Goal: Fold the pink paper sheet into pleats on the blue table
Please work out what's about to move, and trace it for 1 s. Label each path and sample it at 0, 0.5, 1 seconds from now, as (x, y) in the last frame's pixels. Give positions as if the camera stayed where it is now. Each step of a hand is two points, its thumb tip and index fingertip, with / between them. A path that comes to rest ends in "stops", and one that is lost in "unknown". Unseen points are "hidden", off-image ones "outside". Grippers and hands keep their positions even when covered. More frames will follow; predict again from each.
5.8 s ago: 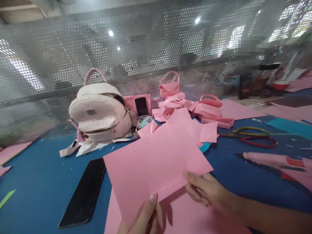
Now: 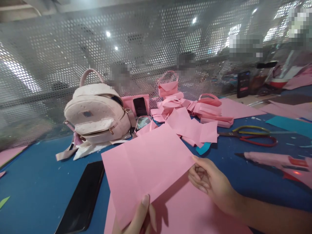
creased pink paper sheet: (145, 169) (175, 185) (145, 175)
right hand: (190, 152)/(201, 181) (179, 222)/outside (183, 166)/(204, 195)

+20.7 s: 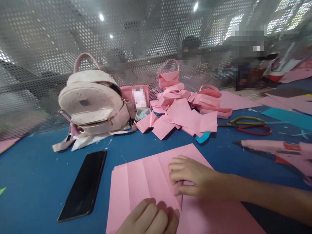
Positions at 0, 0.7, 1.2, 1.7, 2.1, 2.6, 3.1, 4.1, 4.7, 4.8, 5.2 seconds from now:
left hand: (168, 213)/(176, 210) (168, 213)/(176, 209) (163, 211)/(171, 205) (165, 206)/(174, 204) (164, 208)/(173, 205) (166, 210)/(174, 206) (163, 212)/(174, 206) (166, 215)/(179, 205) (167, 215)/(177, 205) stops
right hand: (171, 194)/(185, 190) (169, 187)/(179, 191) (184, 210)/(185, 206) (178, 209)/(181, 205) (175, 198)/(176, 205) (179, 211)/(179, 203) (169, 202)/(181, 191) (169, 203)/(180, 191) (168, 200)/(179, 191) (169, 201)/(179, 192) (170, 184)/(176, 189)

